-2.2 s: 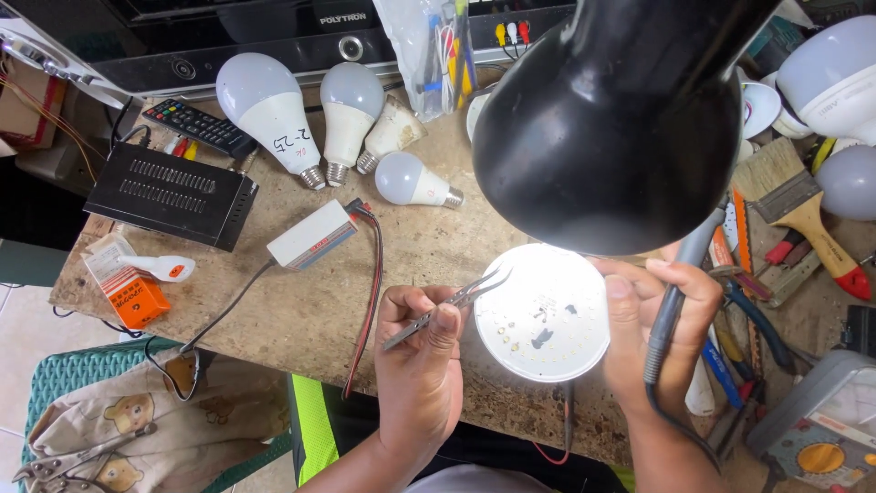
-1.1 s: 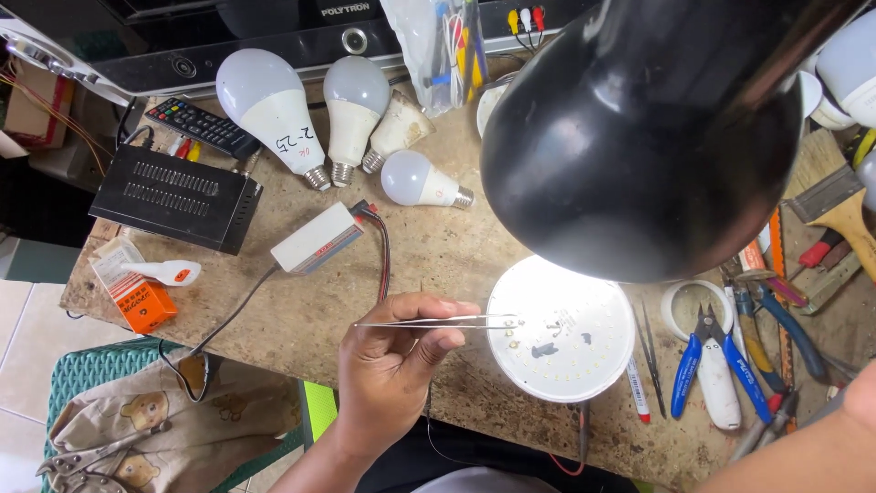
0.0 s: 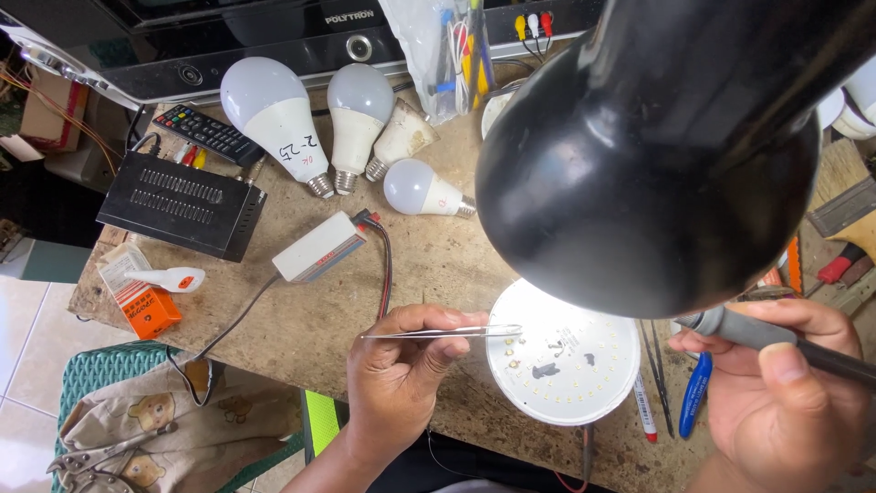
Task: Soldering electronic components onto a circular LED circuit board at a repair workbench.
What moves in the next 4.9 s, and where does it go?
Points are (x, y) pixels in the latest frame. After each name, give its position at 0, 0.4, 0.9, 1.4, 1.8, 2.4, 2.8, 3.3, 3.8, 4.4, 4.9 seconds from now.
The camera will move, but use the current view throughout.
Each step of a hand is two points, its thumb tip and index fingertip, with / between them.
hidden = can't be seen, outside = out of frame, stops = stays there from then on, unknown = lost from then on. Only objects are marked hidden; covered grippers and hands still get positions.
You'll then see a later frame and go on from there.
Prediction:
curved metal tweezers: (441, 334) (440, 339) (432, 349) (436, 352) (440, 352) stops
grey soldering iron: (750, 331) (753, 338) (720, 375) (703, 397) (698, 396) (684, 387) stops
left hand: (462, 340)/(456, 329) (462, 345)/(455, 338) (454, 353)/(449, 346) (454, 356)/(448, 351) (463, 356)/(455, 350) (459, 355)/(453, 346) (455, 352)/(452, 344) (456, 350)/(452, 343) (455, 350)/(451, 342) (458, 353)/(455, 343) (462, 352)/(454, 346)
right hand: (778, 358)/(768, 313) (761, 363)/(762, 324) (751, 392)/(737, 351) (725, 415)/(707, 382) (716, 411)/(698, 383) (709, 407)/(688, 368) stops

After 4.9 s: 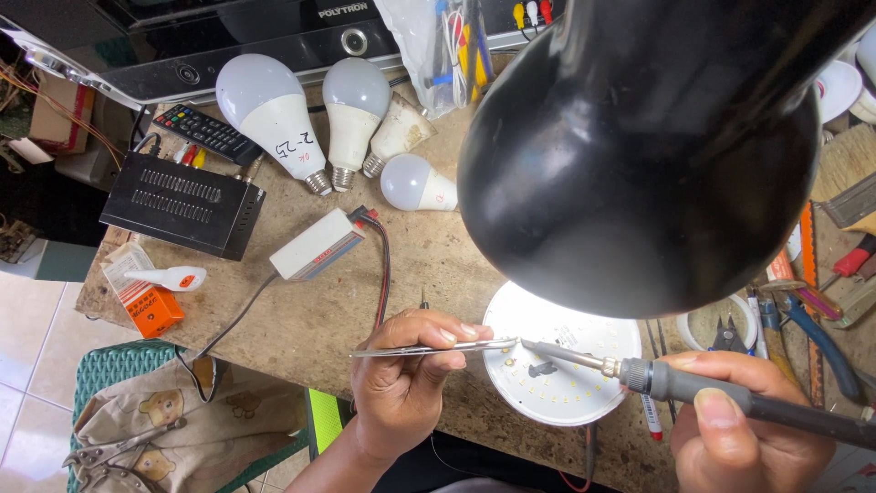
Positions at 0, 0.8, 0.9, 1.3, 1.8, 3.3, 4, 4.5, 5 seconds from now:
round white LED bulb with exposed circuit board: (561, 353) (561, 353) (561, 353) (561, 353) (561, 353) (561, 353) (543, 344) (548, 325) (552, 309)
curved metal tweezers: (433, 349) (431, 349) (431, 348) (431, 348) (431, 347) (371, 338) (430, 290) (463, 302) (463, 302)
grey soldering iron: (684, 386) (683, 384) (683, 384) (683, 385) (683, 385) (797, 359) (699, 332) hidden hidden
left hand: (452, 352)/(445, 346) (451, 352)/(444, 345) (449, 353)/(445, 345) (447, 352)/(444, 345) (448, 351)/(445, 342) (377, 341)/(378, 326) (439, 321)/(422, 292) (471, 378)/(481, 364) (490, 446)/(483, 431)
right hand: (712, 404)/(687, 366) (712, 402)/(690, 365) (712, 401)/(689, 365) (712, 401)/(687, 365) (712, 400)/(686, 366) (817, 424)/(832, 348) (607, 343)/(670, 337) unknown

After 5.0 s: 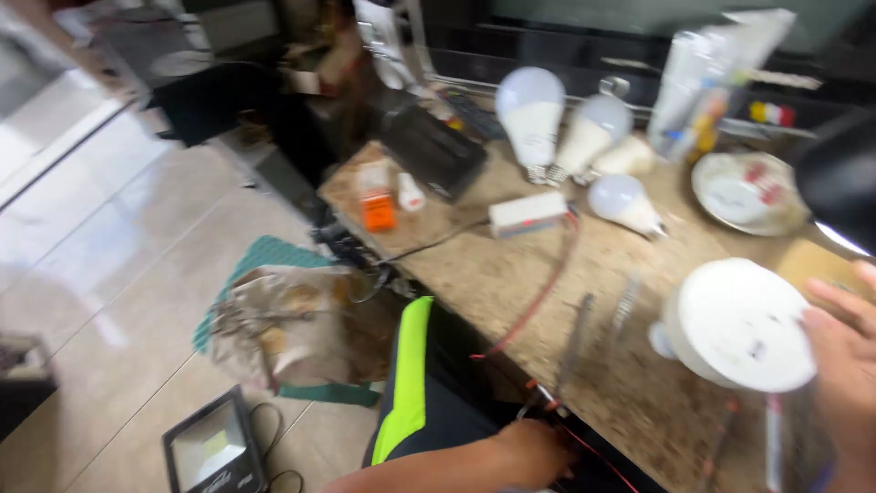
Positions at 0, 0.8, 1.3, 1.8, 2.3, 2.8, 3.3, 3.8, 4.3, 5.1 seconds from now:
thin solder wire: hidden hidden (656, 364) (687, 375) (699, 382) (699, 387) (697, 390) (697, 393) stops
left hand: (568, 469)/(559, 457) (638, 432)/(617, 448) (679, 331)/(696, 314) (705, 325)/(709, 313) (724, 326)/(715, 324) stops
right hand: (820, 317)/outside (805, 349)/outside (826, 341)/outside outside outside outside outside outside outside outside

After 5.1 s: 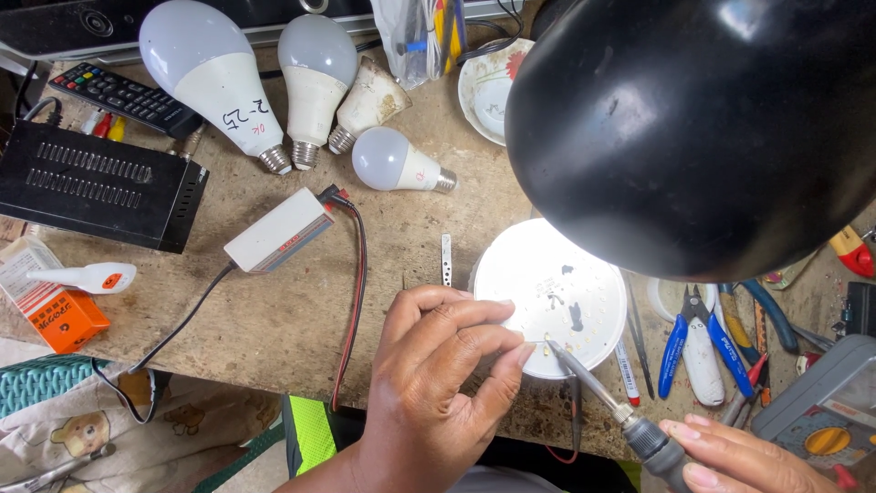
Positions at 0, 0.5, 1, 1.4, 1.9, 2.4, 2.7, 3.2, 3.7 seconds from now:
round white LED bulb with exposed circuit board: (550, 299) (550, 299) (550, 299) (550, 299) (556, 301) (562, 297) (534, 270) (557, 328) (565, 306)
grey soldering iron: (662, 456) (690, 460) outside outside outside hidden hidden hidden hidden
thin solder wire: (535, 342) (533, 343) (505, 391) (487, 422) (470, 453) stops
red multimeter probe: (576, 411) (576, 411) (576, 411) (576, 411) (576, 411) (576, 411) (576, 411) (616, 422) outside
left hand: (522, 342)/(516, 343) (519, 346)/(511, 343) (610, 464)/(597, 463) (628, 452)/(615, 418) (550, 396)/(462, 351) (535, 352)/(489, 287) (464, 289)/(461, 235) (494, 284)/(520, 252) (500, 234)/(531, 214)
right hand: (699, 489)/(666, 425) (709, 482)/(695, 425) outside outside outside (690, 461)/(700, 424) (601, 412)/(547, 384) (615, 436)/(608, 416) (841, 446)/(813, 379)

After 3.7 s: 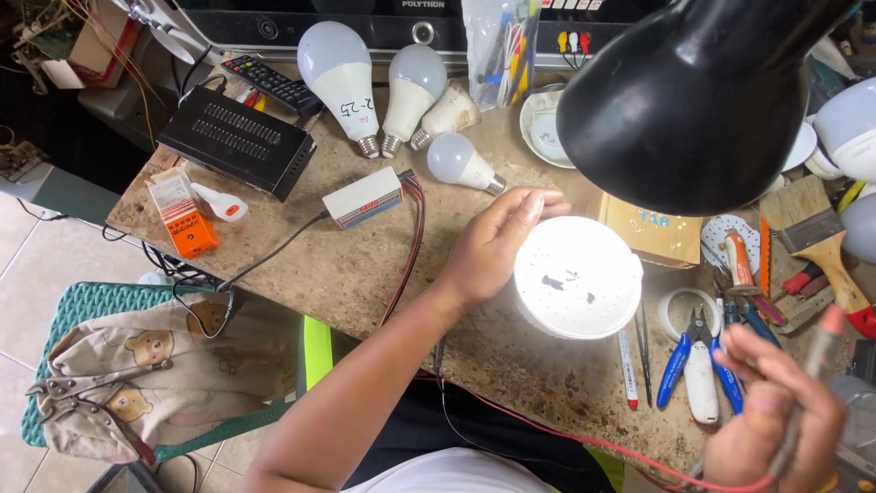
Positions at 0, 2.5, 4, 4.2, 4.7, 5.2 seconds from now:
black multimeter probe: (438, 356) (306, 286) (453, 283) stops
red multimeter probe: (805, 390) (694, 238) (663, 302) stops
left hand: (535, 200)/(561, 198) (358, 268)/(345, 257) (508, 268)/(505, 260) stops
right hand: (777, 396)/(769, 358) (738, 295)/(695, 249) (609, 290)/(606, 285) stops

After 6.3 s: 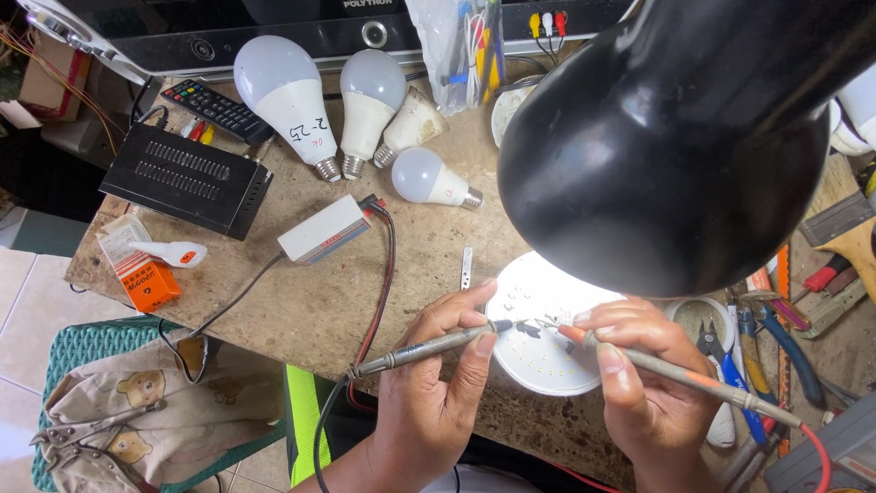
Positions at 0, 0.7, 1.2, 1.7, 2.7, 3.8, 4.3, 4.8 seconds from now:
black multimeter probe: (427, 348) (427, 350) (430, 342) (451, 412) (468, 415) (464, 421) (459, 418) (446, 411)
red multimeter probe: (677, 374) (676, 373) (694, 375) (716, 367) (709, 371) (694, 328) (699, 396) (712, 385)
left hand: (483, 342)/(480, 326) (484, 341)/(480, 327) (488, 334)/(486, 320) (507, 391)/(501, 371) (518, 393)/(512, 372) (513, 398)/(509, 376) (513, 400)/(507, 376) (499, 394)/(495, 372)
right hand: (607, 343)/(602, 340) (604, 347)/(597, 340) (628, 348)/(622, 339) (653, 347)/(646, 335) (634, 358)/(622, 353) (620, 337)/(604, 337) (626, 375)/(616, 370) (637, 365)/(626, 356)

